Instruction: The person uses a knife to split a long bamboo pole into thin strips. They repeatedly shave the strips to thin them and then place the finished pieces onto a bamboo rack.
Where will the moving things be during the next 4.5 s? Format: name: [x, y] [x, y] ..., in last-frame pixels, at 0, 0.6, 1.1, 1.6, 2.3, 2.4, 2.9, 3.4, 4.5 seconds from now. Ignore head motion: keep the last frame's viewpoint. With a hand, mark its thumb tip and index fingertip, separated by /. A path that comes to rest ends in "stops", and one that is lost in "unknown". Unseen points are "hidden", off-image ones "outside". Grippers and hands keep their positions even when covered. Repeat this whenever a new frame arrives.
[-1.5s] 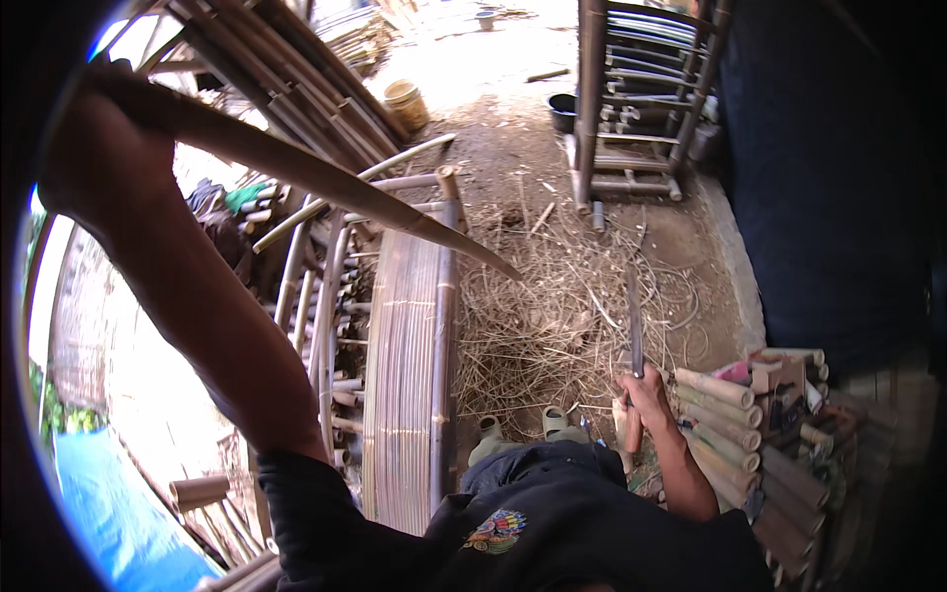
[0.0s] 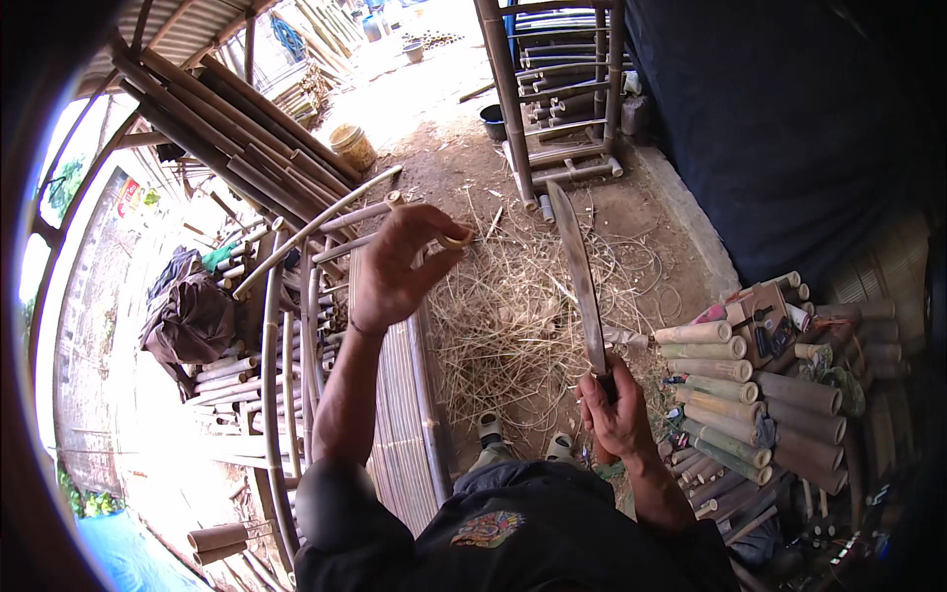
long knife with wooden handle: [587, 303] [499, 286] [484, 283] [491, 243] [478, 250] [474, 255] [481, 244] hidden [481, 133]
long bamboo pole: [460, 240] [490, 260] [488, 258] [482, 246] [482, 235] [481, 240] [481, 234] hidden [423, 149]
left hand: [458, 256]/[450, 225] [493, 297]/[491, 280] [487, 296]/[487, 278] [486, 261]/[473, 237] [480, 260]/[477, 243] [479, 271]/[478, 251] [478, 262]/[472, 245] [630, 36]/outside [482, 74]/[447, 68]
right hand: [583, 381]/[586, 358] [527, 354]/[539, 329] [512, 355]/[527, 329] [517, 315]/[531, 306] [508, 318]/[528, 302] [506, 330]/[530, 314] [501, 316]/[515, 307] [472, 278]/[492, 278] [460, 170]/[490, 183]

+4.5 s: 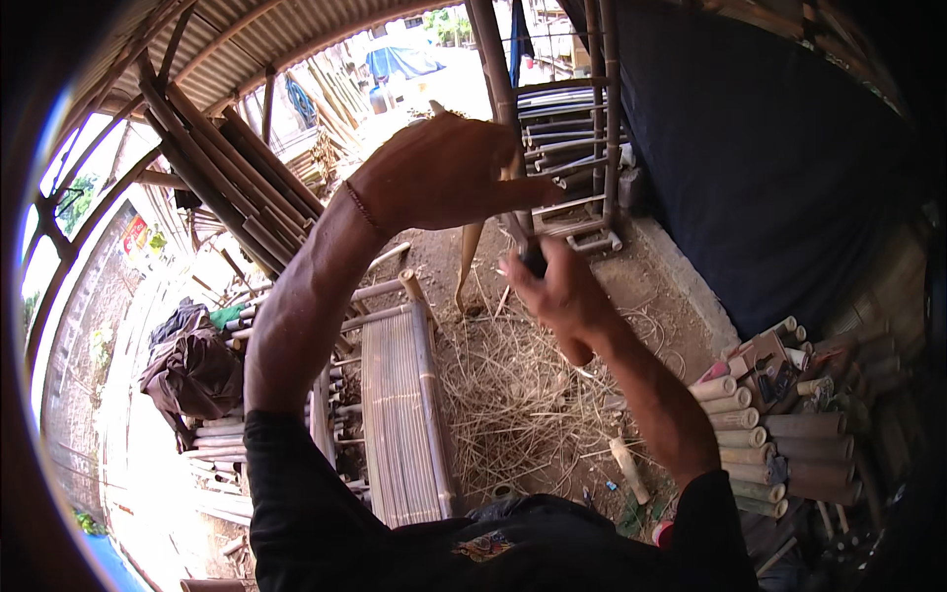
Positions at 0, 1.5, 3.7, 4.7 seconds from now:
long knife with wooden handle: [518, 229] [386, 184] [475, 343] [499, 404]
long bamboo pole: [471, 244] [401, 254] [428, 278] [435, 303]
thin bamboo strip: hidden hidden [441, 243] [447, 295]
left hand: [525, 178]/[490, 168] outside/[356, 7] [451, 284]/[448, 287] [433, 263]/[429, 266]
right hand: [503, 264]/[523, 275] [352, 175]/[383, 203] [482, 357]/[493, 356] [497, 406]/[505, 408]

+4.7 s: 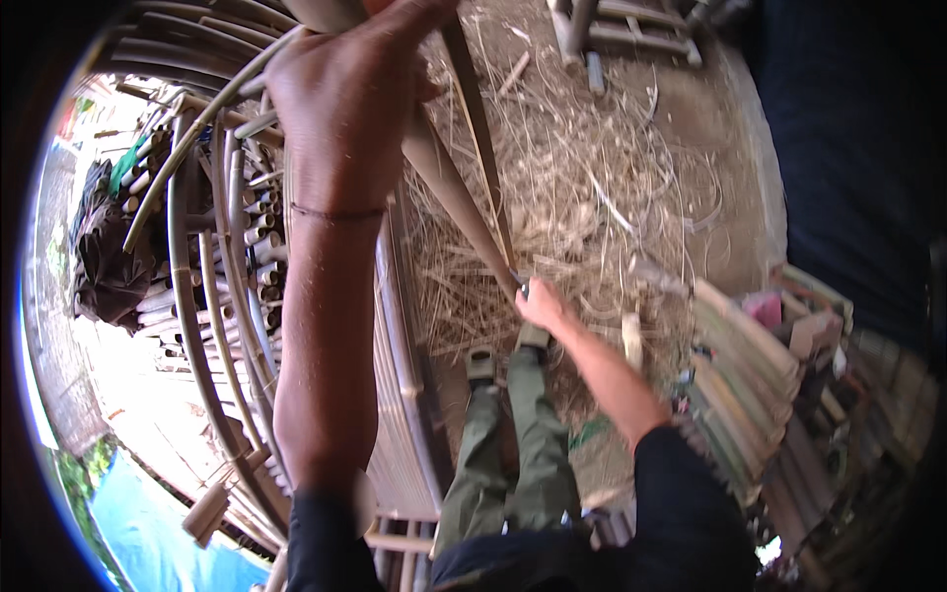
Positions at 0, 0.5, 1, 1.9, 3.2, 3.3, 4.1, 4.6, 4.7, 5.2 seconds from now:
long knife with wooden handle: [519, 284] [528, 274] [513, 255] [528, 319] [621, 427] [615, 424] hidden [860, 349] [831, 351] [784, 450]
long bamboo pole: [422, 148] [487, 188] [470, 202] [396, 206] [235, 330] [232, 340] hidden hidden hidden hidden
thin bamboo strip: [473, 118] [506, 156] [500, 163] [321, 223] [214, 369] [215, 372] [319, 509] stops
left hand: outside/[411, 8] [517, 205]/[509, 206] [507, 199]/[501, 209] [363, 195]/[364, 197] [255, 429]/[246, 429] [253, 430]/[242, 432] unknown
right hand: [516, 291]/[526, 292] [526, 289]/[536, 290] [506, 274]/[518, 272] [542, 348]/[554, 345] [607, 465]/[614, 467] [594, 465]/[601, 466] unknown

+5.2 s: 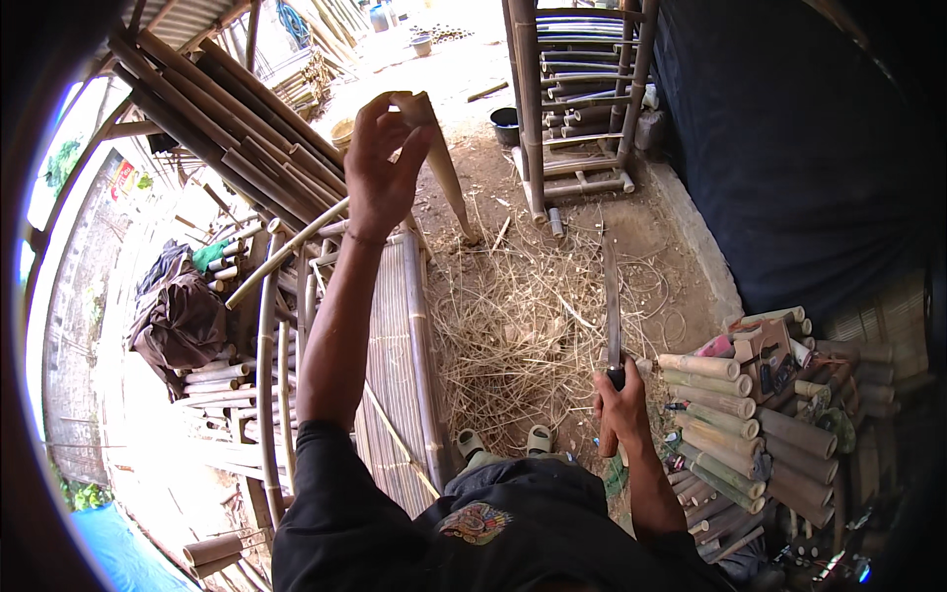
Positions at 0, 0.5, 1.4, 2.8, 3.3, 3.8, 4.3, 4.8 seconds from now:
long knife with wooden handle: [614, 326] [514, 246] [545, 227] [458, 144] [409, 54] [484, 85] [484, 130] [518, 113]
long bamboo pole: [441, 163] [485, 245] [521, 235] [411, 116] [466, 141] [503, 160] [485, 148] [503, 160]
left hand: [427, 132]/[418, 112] [476, 249]/[460, 225] [496, 218]/[466, 166] [400, 76]/[394, 39] unknown
right hand: [598, 374]/[606, 357] [546, 351]/[550, 314] [563, 303]/[566, 295] [462, 167]/[484, 174] [330, 5]/[369, 44] [459, 84]/[485, 98] [480, 140]/[502, 151] [506, 141]/[527, 158]

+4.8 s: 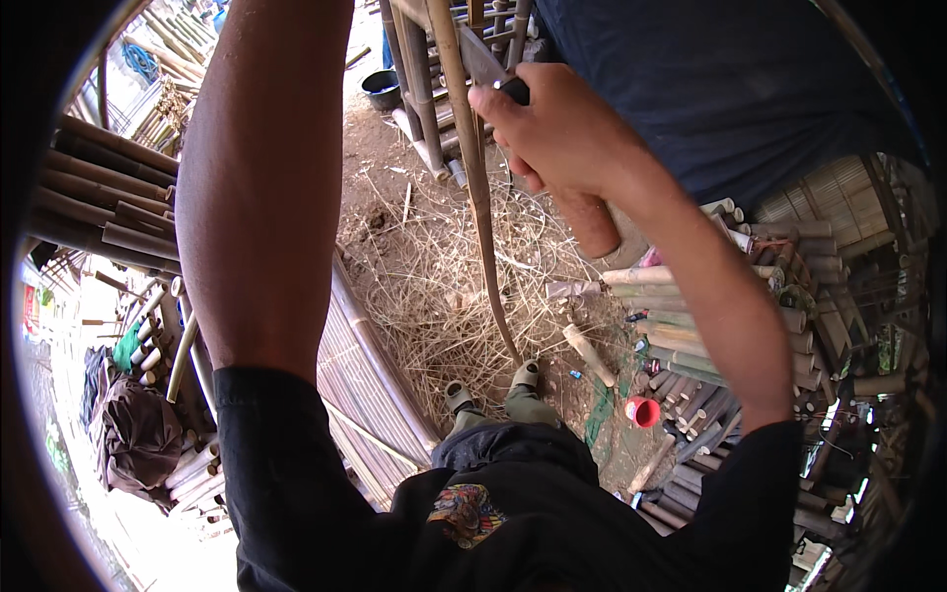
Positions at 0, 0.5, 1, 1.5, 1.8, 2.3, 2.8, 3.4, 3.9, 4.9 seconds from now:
long knife with wooden handle: [491, 71] [469, 142] [454, 133] [473, 258] [462, 270] [482, 306] [475, 306] [453, 316] [480, 340] [446, 314]
long bamboo pole: [468, 133] [456, 135] [441, 159] [454, 178] [439, 189] [429, 232] [446, 243] [451, 258] [456, 282] [456, 282]
right hand: [486, 109]/[507, 127] [473, 181]/[490, 188] [462, 172]/[475, 177] [475, 293]/[488, 290] [463, 301]/[474, 311] [494, 335]/[502, 337] [488, 334]/[500, 332] [466, 334]/[478, 333] [487, 359]/[496, 360] [468, 338]/[476, 343]

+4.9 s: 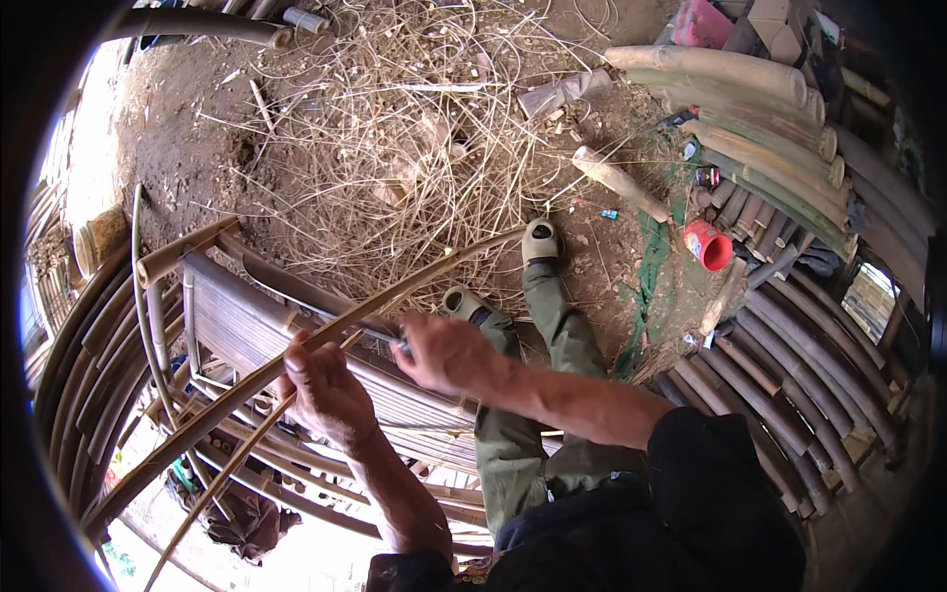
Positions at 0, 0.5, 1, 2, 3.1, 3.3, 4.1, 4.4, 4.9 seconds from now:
long knife with wooden handle: [355, 317] [495, 263] [481, 245] [525, 245] [503, 377] [517, 386] [563, 383] [553, 380] [390, 445]
long bamboo pole: [303, 349] [306, 352] [290, 501] outside [374, 466] [371, 463] [373, 452] stops
thin bamboo strip: [392, 426] [392, 426] [392, 426] [392, 426] [392, 426] [392, 426] [392, 426] [352, 391] [337, 507]
left hand: [284, 355]/[305, 332] [268, 372]/[285, 344] outside outside [388, 485]/[390, 478] [387, 480]/[391, 475] [411, 426]/[412, 431] [419, 422]/[418, 424] [445, 527]/[460, 523]
right hand: [412, 337]/[430, 330] [502, 294]/[512, 301] [494, 295]/[505, 299] [548, 295]/[563, 286] [558, 409]/[571, 409] [566, 421]/[579, 417] [595, 420]/[608, 417] [586, 417]/[599, 416] [438, 465]/[411, 448]

